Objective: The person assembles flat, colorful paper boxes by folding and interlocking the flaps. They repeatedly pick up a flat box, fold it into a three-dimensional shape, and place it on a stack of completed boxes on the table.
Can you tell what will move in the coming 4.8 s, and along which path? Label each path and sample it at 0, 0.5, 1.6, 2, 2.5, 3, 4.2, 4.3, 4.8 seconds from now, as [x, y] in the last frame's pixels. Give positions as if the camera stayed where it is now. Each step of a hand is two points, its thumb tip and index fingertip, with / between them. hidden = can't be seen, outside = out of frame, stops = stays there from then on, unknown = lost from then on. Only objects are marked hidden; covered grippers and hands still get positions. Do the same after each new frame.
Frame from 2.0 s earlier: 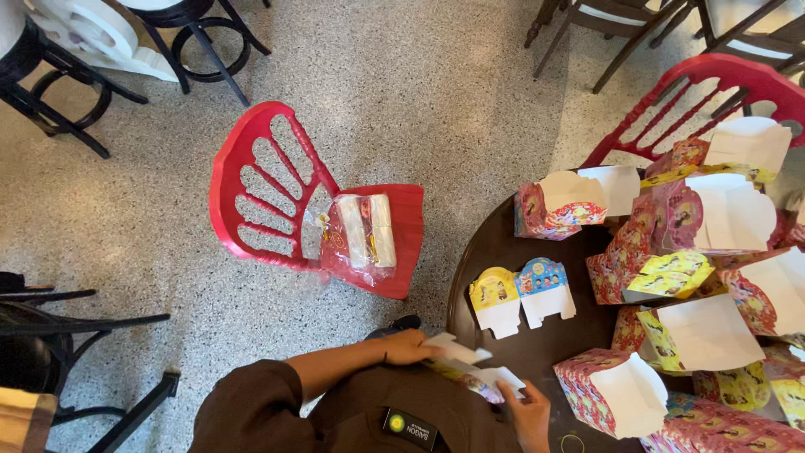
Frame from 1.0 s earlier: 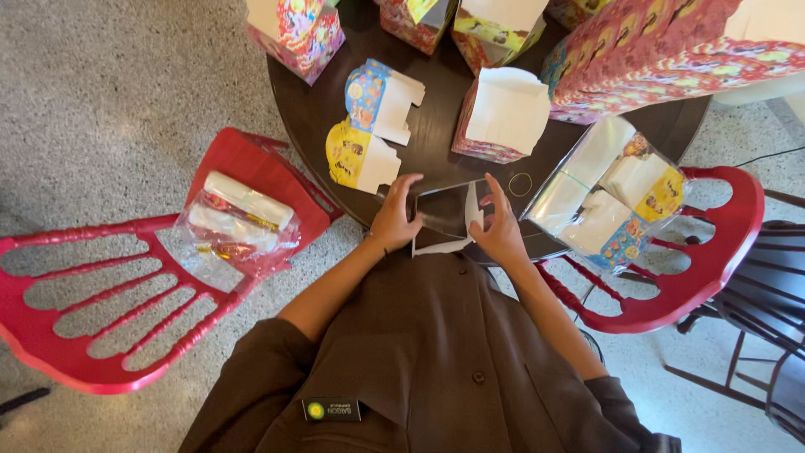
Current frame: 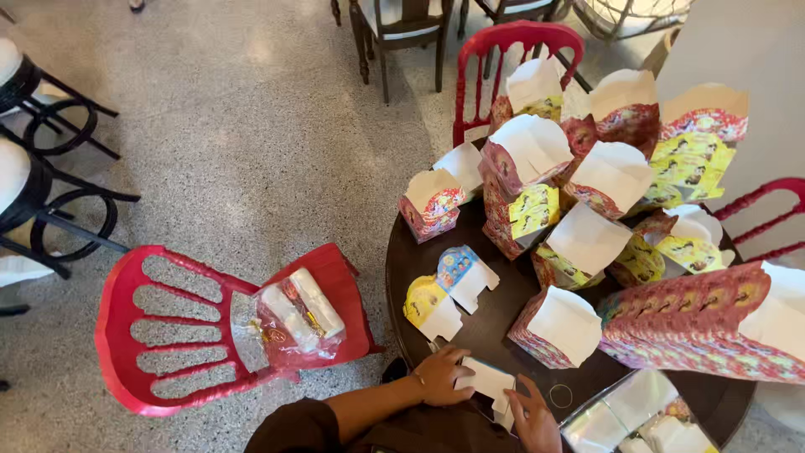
colorful printed paper box: [485, 386] [480, 390] [481, 396] [469, 370] [474, 369] [473, 367] [478, 362] stops
left hand: [469, 394]/[471, 374] [478, 375]/[482, 371] [464, 376]/[460, 347] [457, 368]/[462, 353] [462, 363]/[456, 326] [462, 354]/[458, 326] [462, 364]/[458, 334] [462, 363]/[457, 334] [468, 384]/[446, 339]
right hand: [508, 396]/[506, 381] [492, 381]/[496, 371] [488, 396]/[496, 411] [492, 389]/[492, 373] [488, 370]/[496, 394] [488, 381]/[490, 398] [482, 376]/[487, 396] [483, 373]/[489, 392] [507, 380]/[527, 381]

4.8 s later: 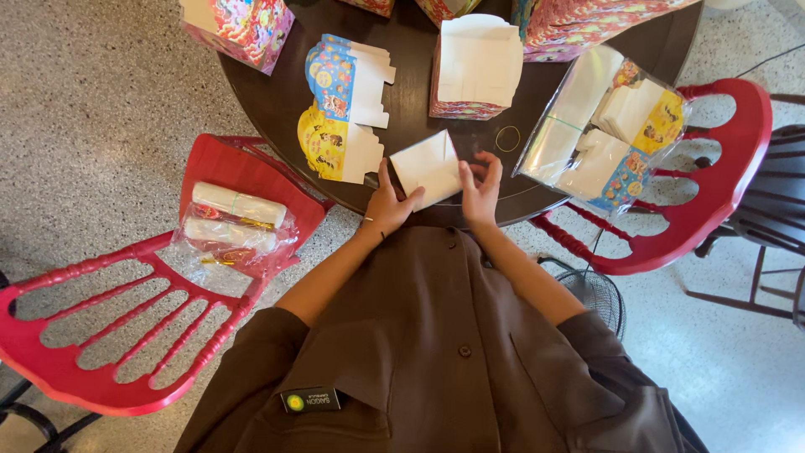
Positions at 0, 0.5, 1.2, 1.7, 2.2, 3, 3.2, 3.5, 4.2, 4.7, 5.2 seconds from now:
colorful printed paper box: [428, 170] [443, 186] [444, 209] [437, 202] [436, 194] [474, 133] [515, 52] [499, 67] [502, 75] stops
colorful printed paper box: [346, 111] [346, 111] [346, 111] [346, 111] [346, 111] [346, 111] [346, 111] [346, 111] [366, 114] [373, 116] [374, 189]
left hand: [422, 195]/[382, 163] [443, 172]/[426, 147] [430, 190]/[423, 181] [418, 190]/[412, 186] [411, 179]/[410, 173] [421, 114]/[426, 67] [419, 79]/[416, 48] [455, 98]/[451, 70] [381, 172]/[347, 131] [351, 176]/[344, 138] [344, 212]/[300, 190]
right hand: [457, 169]/[477, 157] [468, 188]/[478, 175] [461, 210]/[476, 222] [441, 207]/[455, 220] [439, 209]/[450, 221] [509, 166]/[506, 145] [527, 112]/[524, 100] [511, 111]/[507, 104] [448, 197]/[446, 191] [428, 177]/[436, 147] [401, 199]/[385, 154]

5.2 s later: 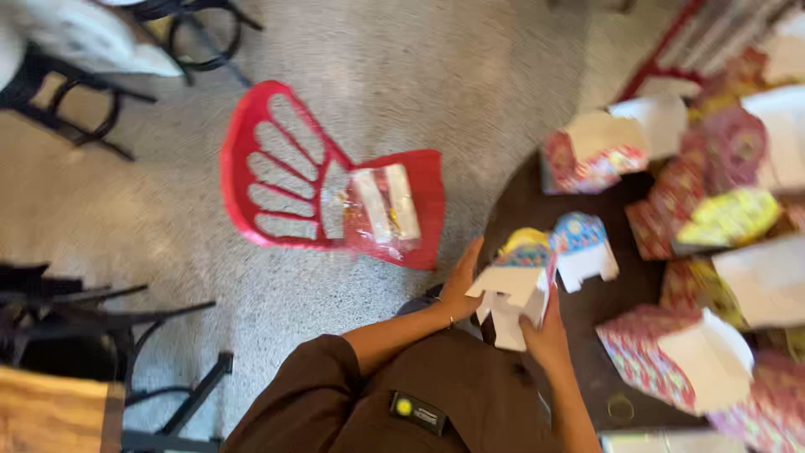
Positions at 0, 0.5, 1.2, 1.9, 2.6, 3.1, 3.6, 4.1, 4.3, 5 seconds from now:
colorful printed paper box: [516, 289] [436, 321] [528, 309] [563, 344] [548, 344] [536, 342] [542, 337] [543, 324] [540, 326] [557, 326]
left hand: [486, 280]/[480, 237] [407, 324]/[421, 317] [526, 284]/[528, 267] [547, 335]/[565, 321] [515, 340]/[547, 333] [548, 315]/[550, 311] [522, 324]/[533, 292] [533, 320]/[538, 280] [535, 321]/[540, 283] [519, 339]/[540, 317]
right hand: [522, 315]/[546, 279] [481, 324]/[463, 315] [536, 357]/[556, 339] [585, 364]/[603, 346] [569, 357]/[590, 335] [575, 341]/[579, 336] [567, 363]/[558, 365] [572, 357]/[566, 361] [552, 347]/[556, 366] [548, 377]/[563, 362]

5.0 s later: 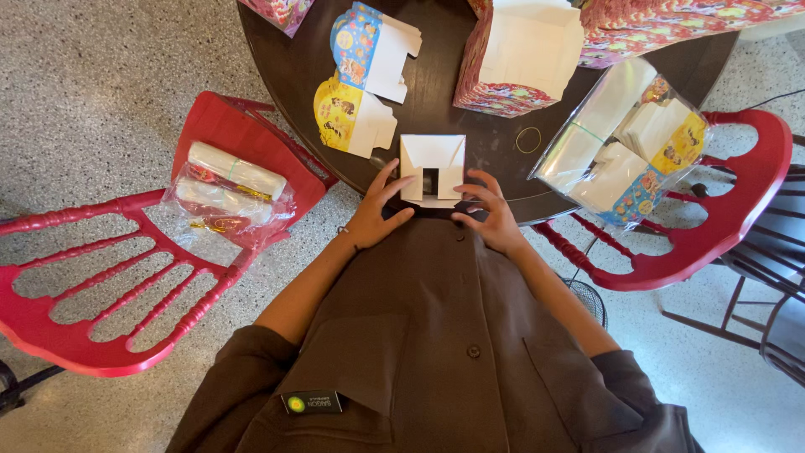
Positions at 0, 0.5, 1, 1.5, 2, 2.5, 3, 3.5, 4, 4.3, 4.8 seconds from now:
colorful printed paper box: [431, 170] [436, 159] [434, 160] [436, 165] [435, 167] [443, 175] [445, 191] [449, 192] [446, 197] [459, 189] [550, 96]
left hand: [411, 213]/[410, 178] [427, 193]/[419, 174] [421, 188]/[420, 169] [423, 179]/[414, 147] [427, 179]/[399, 143] [419, 188]/[395, 156] [437, 184]/[417, 169] [441, 165]/[441, 159] [446, 173]/[443, 162] [451, 170]/[449, 161] [480, 77]/[491, 15]
right hand: [459, 216]/[460, 193] [448, 197]/[449, 179] [441, 197]/[447, 171] [454, 183]/[450, 186] [449, 176]/[458, 186] [478, 174]/[499, 167] [470, 199]/[495, 169] [476, 188]/[492, 164] [465, 210]/[480, 190] [509, 190]/[502, 175] [590, 149]/[587, 130]

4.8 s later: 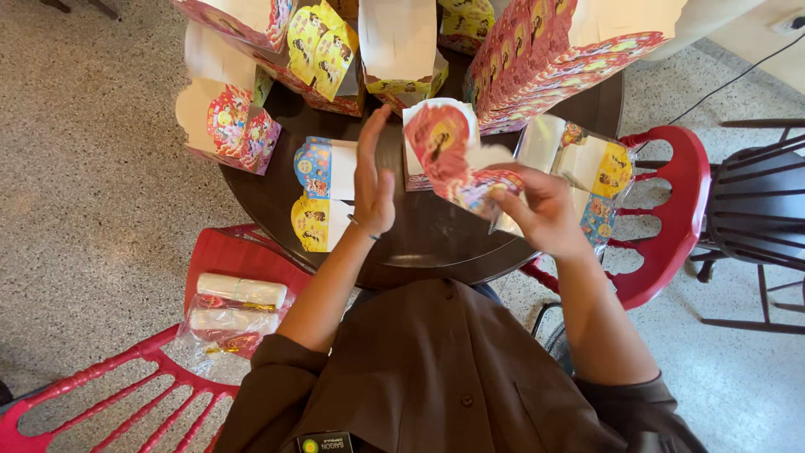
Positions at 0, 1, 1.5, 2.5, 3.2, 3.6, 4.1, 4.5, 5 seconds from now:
colorful printed paper box: [460, 160] [437, 128] stops
colorful printed paper box: [327, 195] [330, 181] [328, 184] [331, 175] [339, 208] [352, 239] [414, 289] [434, 245] [438, 249]
left hand: [385, 168]/[383, 122] [354, 220]/[322, 198] [341, 230]/[324, 211] [341, 219]/[312, 199] [322, 252]/[302, 228] [339, 235]/[297, 208] [374, 314]/[386, 295] [407, 229]/[412, 217] [418, 267]/[421, 245]
right hand: [497, 196]/[490, 183] [461, 233]/[456, 231] [379, 240]/[376, 229] [389, 247]/[385, 241] [348, 244]/[343, 219] [394, 260]/[383, 210] [459, 293]/[448, 274] [469, 280]/[463, 272] [453, 262]/[455, 242]

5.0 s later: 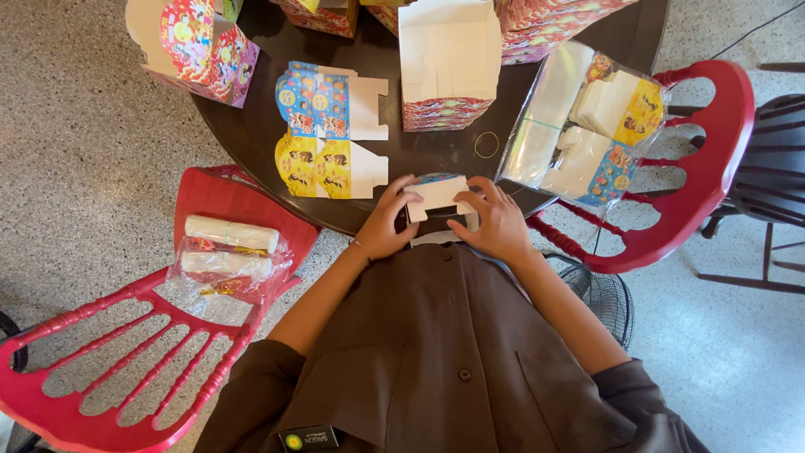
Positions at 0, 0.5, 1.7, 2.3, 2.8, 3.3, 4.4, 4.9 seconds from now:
colorful printed paper box: [439, 206] [443, 203] [434, 193] [425, 199] [423, 186] [428, 195] [428, 187] [439, 182]
left hand: [417, 224]/[421, 201] [429, 186]/[428, 168] [425, 210]/[399, 166] [420, 207]/[387, 170] [377, 183]/[387, 165] [412, 202]/[388, 170] [415, 207]/[391, 166] [430, 193]/[428, 137]
right hand: [454, 220]/[457, 200] [452, 179]/[450, 159] [460, 188]/[466, 206] [441, 192]/[467, 206] [450, 184]/[459, 194] [441, 197]/[464, 205] [445, 219]/[446, 212] [455, 184]/[462, 185]

